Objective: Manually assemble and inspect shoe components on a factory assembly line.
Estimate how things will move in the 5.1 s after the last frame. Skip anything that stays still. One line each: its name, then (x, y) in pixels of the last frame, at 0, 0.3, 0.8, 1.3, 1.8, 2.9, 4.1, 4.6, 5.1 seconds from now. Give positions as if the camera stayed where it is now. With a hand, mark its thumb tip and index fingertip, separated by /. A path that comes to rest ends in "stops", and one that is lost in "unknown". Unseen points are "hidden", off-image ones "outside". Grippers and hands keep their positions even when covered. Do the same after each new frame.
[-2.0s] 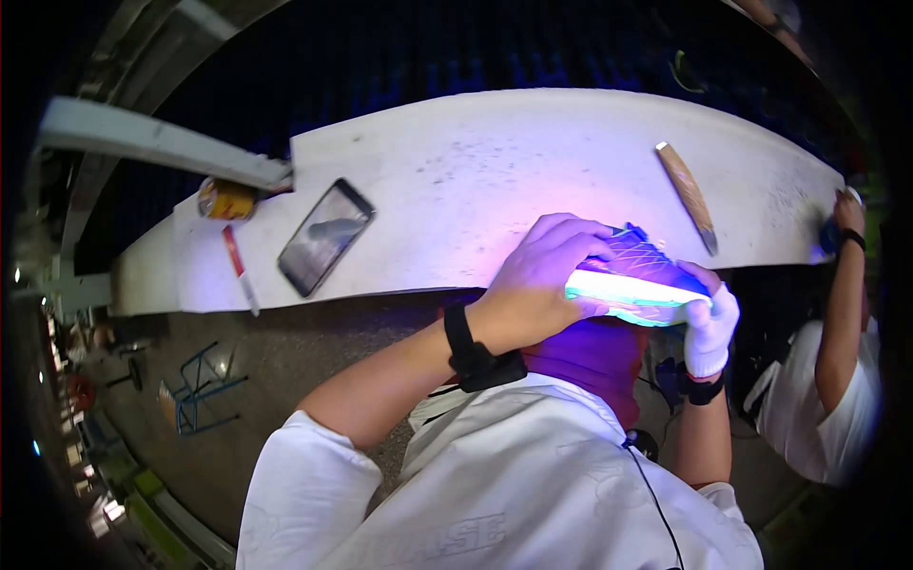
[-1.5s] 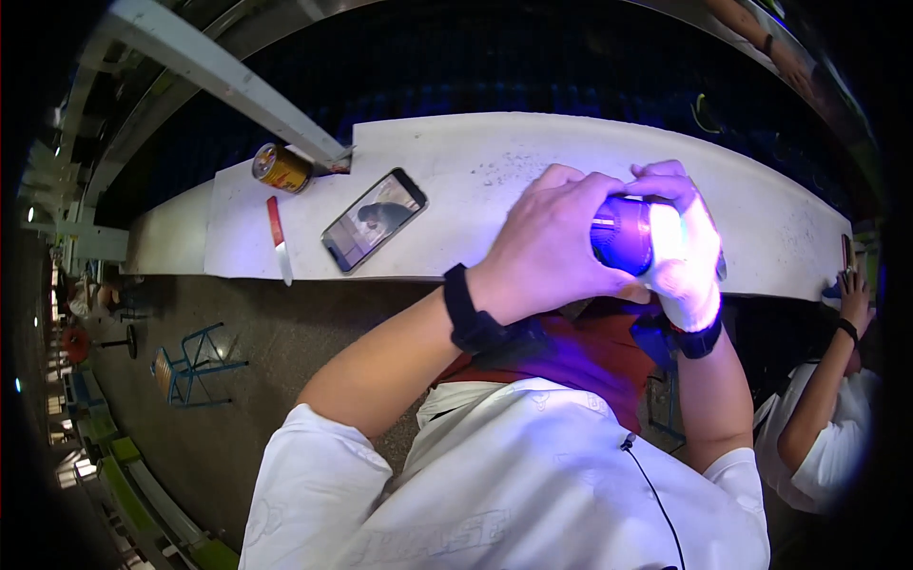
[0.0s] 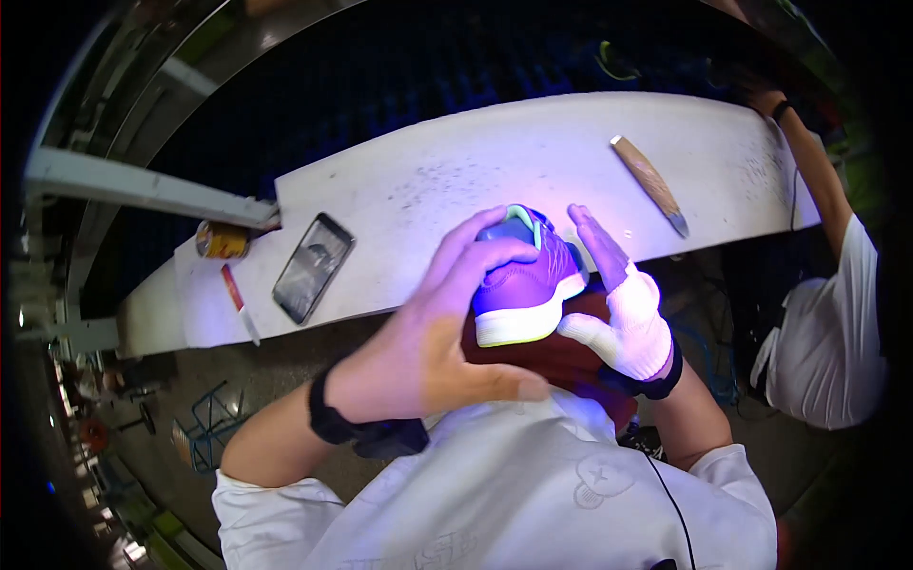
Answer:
blue sneaker with white sole: (524, 278) (486, 281) hidden hidden hidden hidden hidden hidden hidden
blue laced shoe upper: (616, 60) (616, 60) (616, 60) (616, 60) (564, 61) (512, 188) (532, 298) (545, 280) (462, 290)
white and lime shoe sole: hidden hidden outside outside outside (632, 242) (522, 345) (483, 346) (442, 346)
left hand: (534, 372)/(525, 260) (494, 329)/(457, 267) (487, 329)/(431, 248) (556, 124)/(516, 90) (552, 48)/(542, 55) (543, 209)/(513, 191) (506, 370)/(460, 345) (429, 346)/(431, 309) (436, 364)/(417, 323)
right hand: (562, 323)/(571, 230) (542, 289)/(521, 240) unknown

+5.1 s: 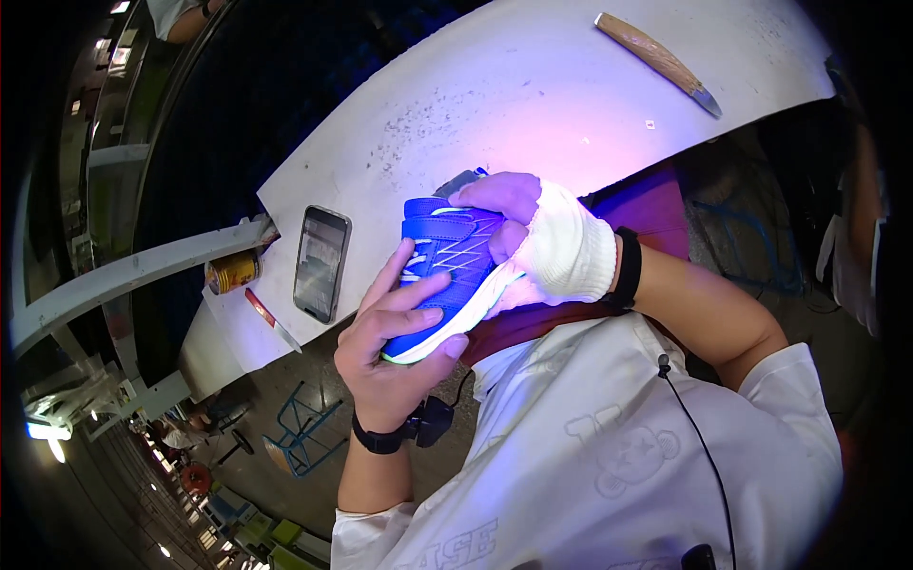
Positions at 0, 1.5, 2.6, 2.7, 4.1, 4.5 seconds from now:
blue laced shoe upper: (444, 266) (569, 198) (427, 195) (423, 197) (505, 250) (474, 240)
white and lime shoe sole: (468, 313) (620, 256) (497, 121) (494, 114) (544, 299) (540, 247)
left hand: (467, 334)/(430, 297) (616, 266)/(564, 244) (496, 222)/(449, 164) (494, 218)/(449, 165) (580, 358)/(516, 213) (502, 271)/(452, 244)
right hand: (492, 302)/(506, 247) (612, 311)/(613, 220) (477, 40)/(466, 64) (460, 40)/(450, 67) (583, 270)/(566, 153) (552, 250)/(517, 174)

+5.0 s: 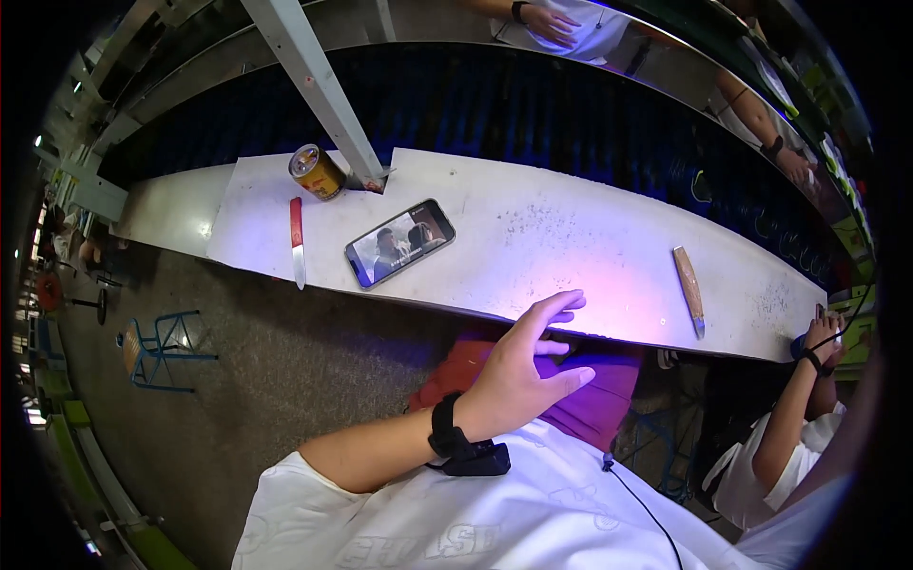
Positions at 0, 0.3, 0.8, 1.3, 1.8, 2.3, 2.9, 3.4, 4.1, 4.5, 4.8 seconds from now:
blue laced shoe upper: (699, 185) (699, 185) (699, 185) (699, 185) (682, 179) (662, 196) (563, 249) (612, 249) (620, 308) (618, 327) (623, 333)
white and lime shoe sole: hidden hidden hidden hidden (764, 55) (755, 55) (777, 128) (663, 333) (607, 346) (591, 369) (583, 379)
left hand: (586, 378)/(572, 292) (543, 364)/(526, 303) (513, 353)/(502, 317) (506, 322)/(500, 288) (681, 169)/(637, 144) (641, 180)/(641, 193) (535, 242)/(541, 217) (618, 268)/(607, 234) (579, 345)/(591, 330) (579, 383)/(554, 354) (568, 392)/(540, 353)
right hand: (826, 363)/(830, 333) (823, 369)/(826, 349) (802, 362)/(805, 348) (796, 121)/(796, 109) (766, 63)/(775, 83) (769, 88)/(771, 87) (805, 198)/(807, 175) (706, 354)/(703, 332) (619, 355)/(633, 344) (591, 375)/(613, 364) (573, 392)/(606, 378)

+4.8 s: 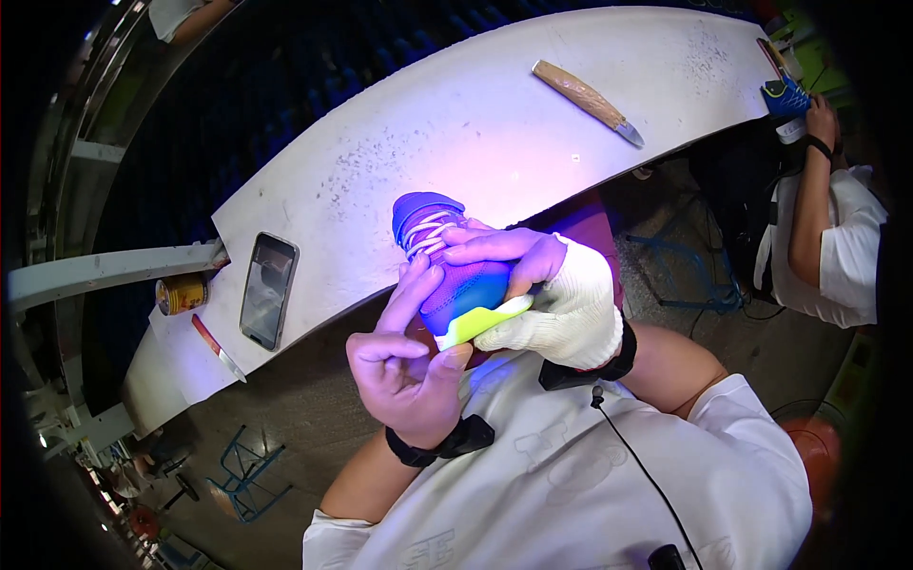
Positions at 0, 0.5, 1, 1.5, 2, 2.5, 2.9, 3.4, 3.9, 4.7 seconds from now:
blue laced shoe upper: (451, 264) (412, 268) (385, 286) (376, 297) (498, 217) (473, 231) (506, 224) (535, 191) (451, 188) (442, 143)
white and lime shoe sole: (482, 321) (429, 330) (403, 330) (413, 325) (518, 269) (518, 282) (546, 271) (547, 232) (478, 154) (461, 125)
left hand: (471, 349)/(408, 328) (396, 359)/(385, 305) (398, 350)/(372, 332) (403, 336)/(348, 281) (495, 304)/(475, 234) (512, 296)/(472, 287) (541, 286)/(487, 263) (507, 272)/(488, 200) (494, 239)/(423, 146) (506, 176)/(419, 147)
right hand: (481, 341)/(514, 298) (452, 319)/(461, 285) (435, 318)/(444, 277) (424, 315)/(424, 302) (541, 336)/(528, 223) (497, 323)/(486, 242) (536, 314)/(543, 241) (618, 201)/(599, 175) (447, 219)/(415, 141) (416, 91)/(407, 110)

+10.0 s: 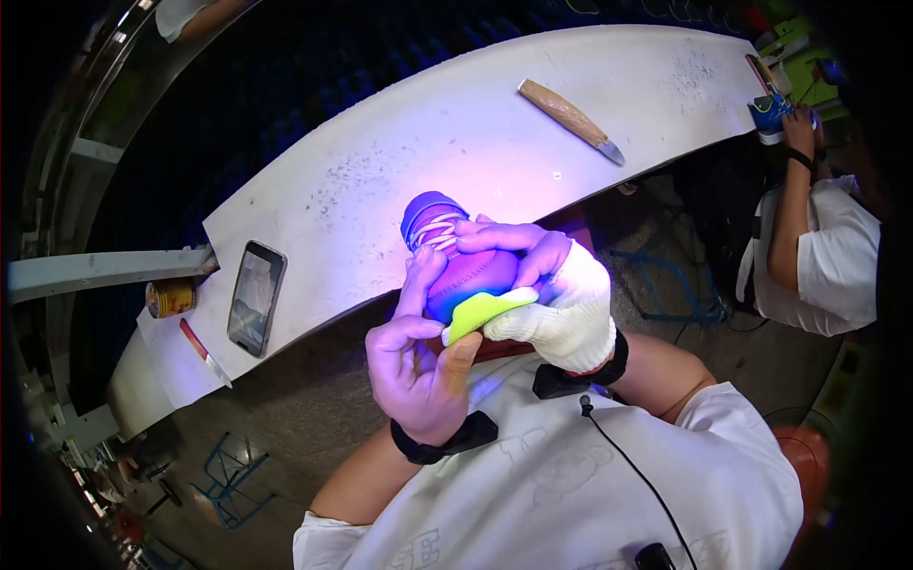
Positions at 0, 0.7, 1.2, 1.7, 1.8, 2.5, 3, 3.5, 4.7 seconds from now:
blue laced shoe upper: (456, 259) (412, 275) (391, 302) (381, 306) (380, 306) (529, 237) (518, 246) (542, 225) (399, 195)
white and lime shoe sole: (485, 309) (436, 326) (403, 349) (407, 331) (406, 331) (527, 292) (550, 286) (555, 247) (427, 146)
left hand: (478, 335)/(426, 323) (379, 341)/(383, 307) (436, 377)/(383, 319) (400, 346)/(350, 280) (404, 341)/(350, 279) (492, 313)/(476, 273) (534, 296)/(497, 285) (515, 276)/(502, 234) (458, 206)/(424, 173)
right hand: (483, 330)/(512, 285) (451, 346)/(479, 299) (441, 335)/(443, 295) (419, 322)/(420, 299) (416, 318)/(416, 303) (528, 352)/(531, 251) (540, 340)/(544, 257) (586, 251)/(583, 206) (383, 115)/(378, 130)

